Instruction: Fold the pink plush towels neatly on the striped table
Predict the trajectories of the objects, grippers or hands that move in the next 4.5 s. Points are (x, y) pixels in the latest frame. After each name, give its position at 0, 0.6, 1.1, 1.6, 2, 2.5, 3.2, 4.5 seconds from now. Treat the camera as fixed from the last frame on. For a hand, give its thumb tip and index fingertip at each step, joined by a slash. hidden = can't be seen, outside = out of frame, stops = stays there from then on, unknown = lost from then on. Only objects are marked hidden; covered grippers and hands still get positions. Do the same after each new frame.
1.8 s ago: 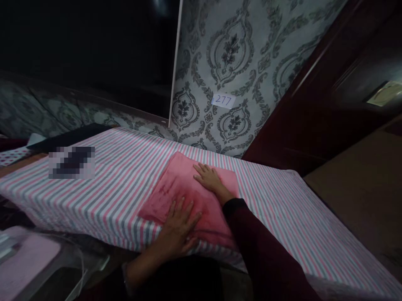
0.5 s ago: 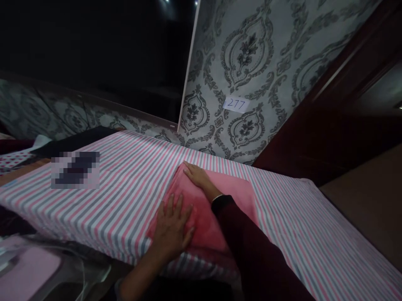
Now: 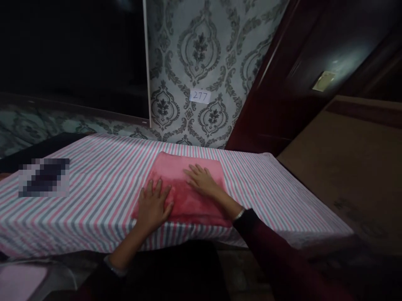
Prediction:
left hand: (169, 200)/(169, 187) (215, 179)/(218, 170) (221, 169)/(219, 165) (217, 169)/(217, 166) (199, 178)/(203, 170) (197, 167)/(198, 162) (170, 204)/(170, 187) (168, 182)/(171, 175)
right hand: (186, 180)/(183, 170) (196, 207)/(194, 190) (195, 208)/(194, 191) (198, 203)/(194, 190) (181, 206)/(174, 194) (183, 207)/(175, 195) (168, 173)/(167, 161) (205, 174)/(207, 165)

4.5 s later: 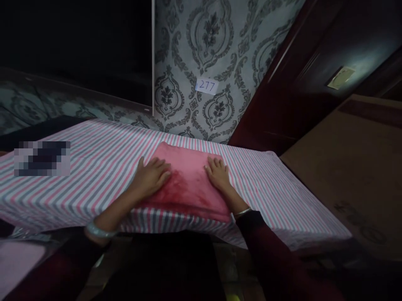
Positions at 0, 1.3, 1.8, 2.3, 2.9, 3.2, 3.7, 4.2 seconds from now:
left hand: (168, 172)/(171, 166) (213, 207)/(219, 193) (210, 174)/(207, 171) (209, 190)/(214, 184) (210, 195)/(215, 185) (177, 182)/(175, 166) (176, 184)/(175, 168) (185, 211)/(189, 190)
right hand: (206, 167)/(209, 159) (227, 186)/(226, 179) (221, 168)/(222, 163) unknown

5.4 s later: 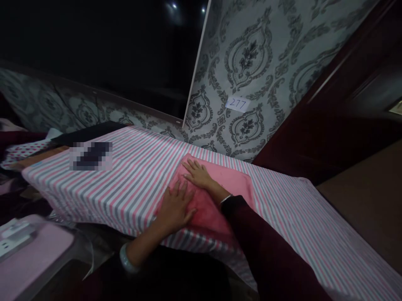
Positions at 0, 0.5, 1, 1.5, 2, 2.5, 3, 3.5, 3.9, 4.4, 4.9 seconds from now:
left hand: (194, 208)/(193, 191) (194, 209)/(194, 192) (193, 207)/(193, 190) (197, 199)/(196, 182) (234, 198)/(237, 189) (247, 183)/(245, 178) (242, 183)/(244, 181) (223, 182)/(227, 176) (221, 172)/(222, 170) (209, 175)/(211, 172) (198, 166)/(199, 163)
right hand: (183, 175)/(182, 163) (187, 161)/(186, 156) (196, 183)/(196, 171) (205, 210)/(206, 194) (217, 219)/(218, 201) (215, 219)/(219, 201) (217, 215)/(217, 199) (202, 215)/(198, 198) (202, 215)/(198, 198) (185, 207)/(181, 193) (177, 210)/(172, 193)

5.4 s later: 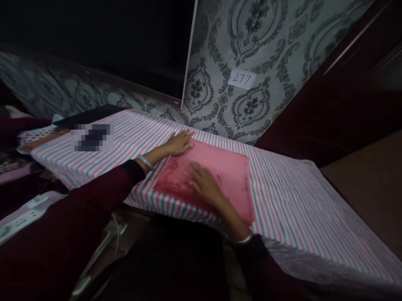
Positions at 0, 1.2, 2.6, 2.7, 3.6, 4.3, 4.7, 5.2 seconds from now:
left hand: (192, 146)/(192, 135) (186, 178)/(188, 162) (185, 197)/(190, 180) (181, 188)/(186, 175) (193, 176)/(194, 163) (198, 154)/(198, 145) (192, 152)/(189, 143) (190, 190)/(196, 172)
right hand: (188, 183)/(185, 169) (229, 196)/(228, 184) (232, 209)/(233, 194) (234, 203)/(233, 190) (237, 188)/(240, 178) (223, 167)/(226, 158) (225, 168)/(227, 159) (219, 205)/(220, 187)

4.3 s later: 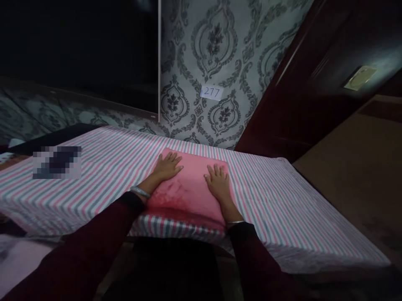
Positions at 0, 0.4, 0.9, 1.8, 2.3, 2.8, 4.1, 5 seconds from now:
pink plush towel: (190, 186) (190, 186) (190, 186) (203, 158) (187, 187) stops
left hand: (180, 167)/(180, 158) (174, 166)/(171, 156) (173, 206)/(178, 185) (150, 135)/(159, 119) unknown
right hand: (206, 176)/(208, 167) (208, 177)/(210, 168) (204, 217)/(205, 197) (264, 155)/(263, 139) (231, 149)/(233, 146) (205, 166)/(207, 160) (212, 188)/(212, 178) (221, 221)/(221, 200)

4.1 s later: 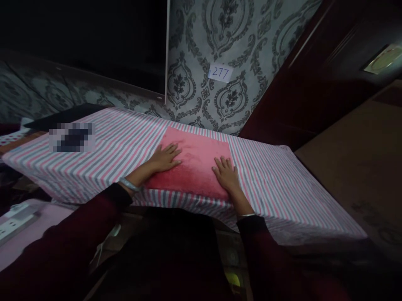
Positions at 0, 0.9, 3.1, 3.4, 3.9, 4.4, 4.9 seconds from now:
left hand: (179, 162)/(180, 150) (158, 186)/(165, 166) unknown
right hand: (214, 168)/(215, 159) (221, 195)/(222, 178) (231, 170)/(227, 167) (236, 173)/(232, 171) (221, 172)/(225, 162) (194, 179)/(197, 166) (218, 184)/(220, 173)

